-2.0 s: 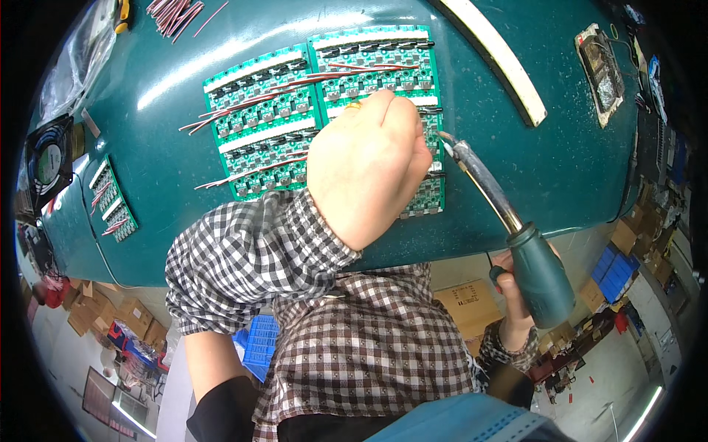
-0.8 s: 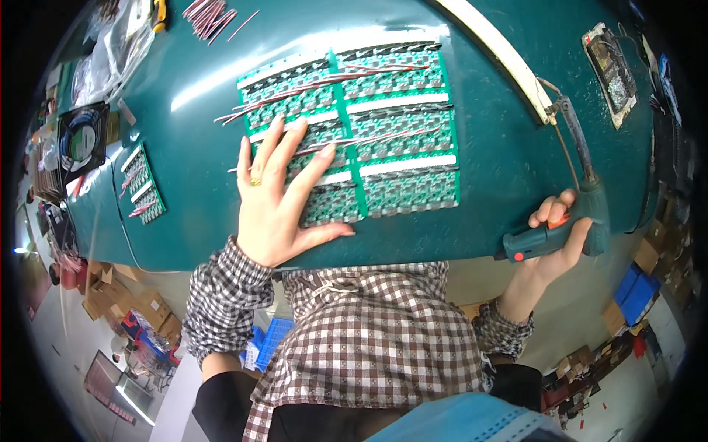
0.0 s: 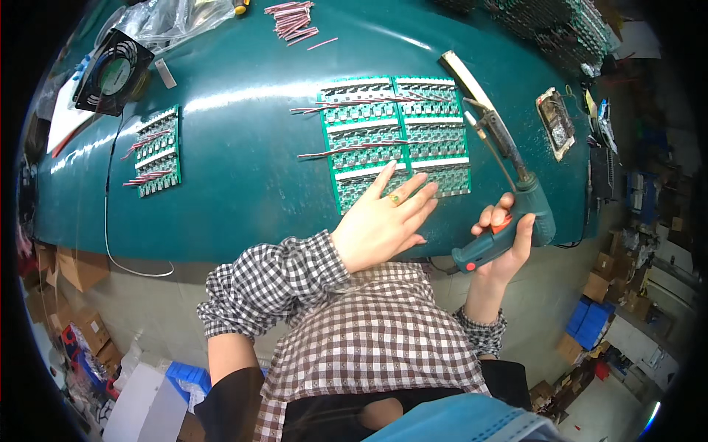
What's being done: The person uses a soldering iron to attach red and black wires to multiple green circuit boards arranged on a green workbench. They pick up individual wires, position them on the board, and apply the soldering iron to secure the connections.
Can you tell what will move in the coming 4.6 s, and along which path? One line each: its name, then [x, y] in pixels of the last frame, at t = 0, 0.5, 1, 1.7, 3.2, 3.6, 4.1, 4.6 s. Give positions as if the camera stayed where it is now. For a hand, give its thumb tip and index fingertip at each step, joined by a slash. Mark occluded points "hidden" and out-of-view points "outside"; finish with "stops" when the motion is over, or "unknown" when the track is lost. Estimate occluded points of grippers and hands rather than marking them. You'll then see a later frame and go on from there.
green soldering gun: [529, 197] [513, 208] [498, 210] [536, 204] [494, 163] [463, 158] [459, 176] [479, 231]
short red wire: [323, 44] [323, 44] [323, 44] [334, 47] [383, 166] [401, 199] [389, 209] [336, 191]
left hand: [417, 240]/[435, 201] [402, 139]/[409, 130] [376, 126]/[387, 126] [331, 47]/[321, 45] [390, 175]/[384, 164] [385, 211]/[396, 205] [382, 216]/[377, 209] [343, 193]/[338, 186]
right hand: [535, 216]/[503, 196] [513, 242]/[479, 211] [486, 247]/[466, 207] [533, 224]/[512, 203] [476, 199]/[465, 168] [411, 198]/[437, 163] [411, 213]/[428, 180] [465, 260]/[460, 226]

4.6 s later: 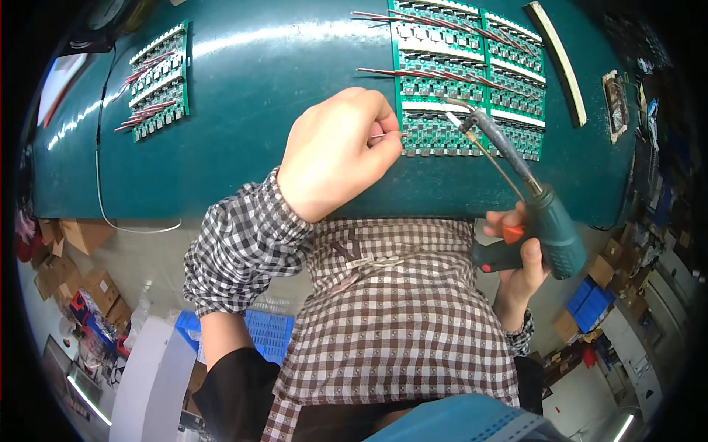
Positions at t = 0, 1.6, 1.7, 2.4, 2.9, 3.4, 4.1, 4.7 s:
green soldering gun: [544, 209] [518, 232] stops
right hand: [529, 242]/[520, 197] [483, 264]/[500, 226] [476, 266]/[499, 226] [472, 264]/[487, 237] [473, 268]/[491, 238] [471, 268]/[489, 236] [474, 268]/[491, 240] [478, 268]/[499, 234]

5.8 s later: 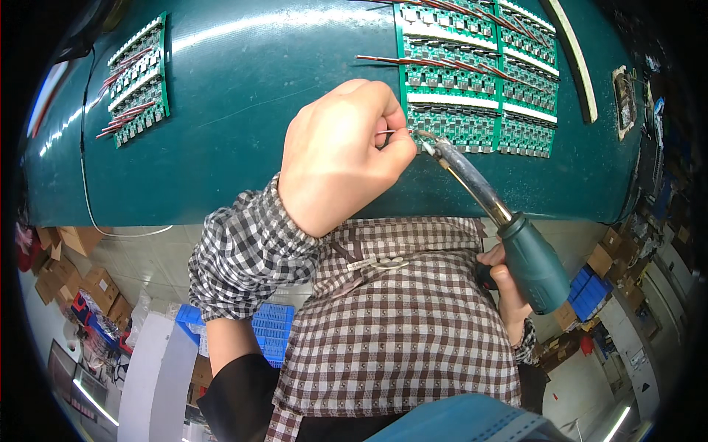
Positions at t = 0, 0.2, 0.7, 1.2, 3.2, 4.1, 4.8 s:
green soldering gun: [519, 236] [518, 236] [521, 239] [519, 241] [521, 242] [590, 204] [595, 205]
short red wire: [388, 131] [388, 132] [388, 132] [389, 135] [388, 135] [377, 144] [377, 144]
left hand: [393, 131]/[385, 127] [393, 131]/[385, 127] [391, 133]/[385, 127] [390, 133]/[385, 128] [393, 133]/[385, 129] outside outside
right hand: [476, 269]/[495, 238] [472, 270]/[491, 241] [476, 270]/[494, 241] [475, 273]/[491, 244] [474, 273]/[492, 244] [581, 232]/[561, 194] [584, 233]/[565, 193]

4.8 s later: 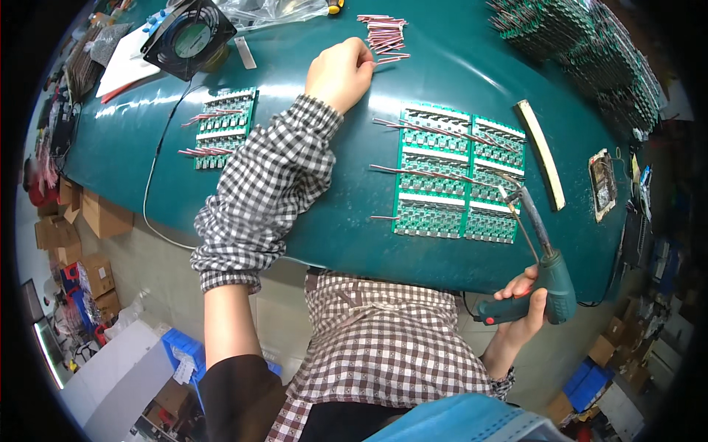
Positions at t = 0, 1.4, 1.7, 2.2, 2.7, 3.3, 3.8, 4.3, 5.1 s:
green soldering gun: [553, 270] [538, 269] [537, 269] [536, 267] [535, 268] [535, 270] [535, 272] [539, 285] [511, 296]
short red wire: hidden [364, 138] [367, 137] [365, 143] [365, 146] [365, 150] [358, 142] [400, 207] [402, 215]
short red wire: [385, 61] [363, 113] stops
left hand: [370, 64]/[361, 60] [359, 138]/[357, 131] [359, 138]/[357, 132] [366, 146]/[364, 141] [365, 146]/[359, 141] [369, 152]/[365, 146] [367, 148]/[364, 144] [396, 207]/[394, 203] [407, 215]/[404, 211]
right hand: [542, 291]/[529, 265] [525, 295]/[514, 268] [524, 295]/[513, 267] [523, 293]/[511, 266] [522, 294]/[511, 267] [520, 296]/[511, 268] [522, 299]/[513, 271] [523, 312]/[515, 283] [487, 320]/[490, 294]

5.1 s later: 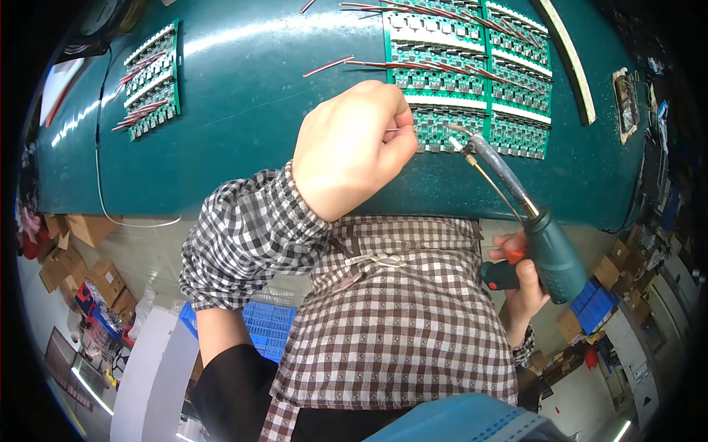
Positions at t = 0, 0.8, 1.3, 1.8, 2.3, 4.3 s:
green soldering gun: [544, 233] [524, 238] [520, 236] [516, 237] [521, 239] [515, 240]
right hand: [518, 265]/[517, 227] [483, 265]/[500, 236] [477, 267]/[494, 240] [471, 266]/[490, 241] [474, 268]/[492, 242] [467, 268]/[484, 249]

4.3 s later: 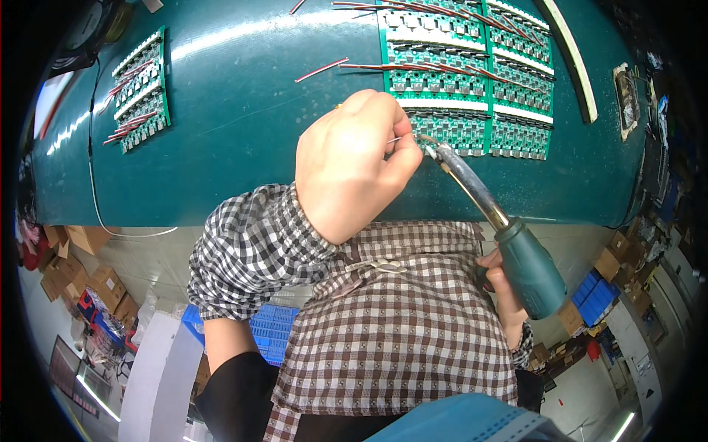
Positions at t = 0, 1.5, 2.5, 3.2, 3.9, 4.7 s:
green soldering gun: [517, 242] [517, 246] [660, 214] [532, 251] [520, 246] [521, 255]
right hand: [469, 271]/[486, 251] [474, 277]/[494, 246] [637, 209]/[639, 199] [497, 284]/[509, 244] [479, 277]/[500, 241] [474, 286]/[497, 252]

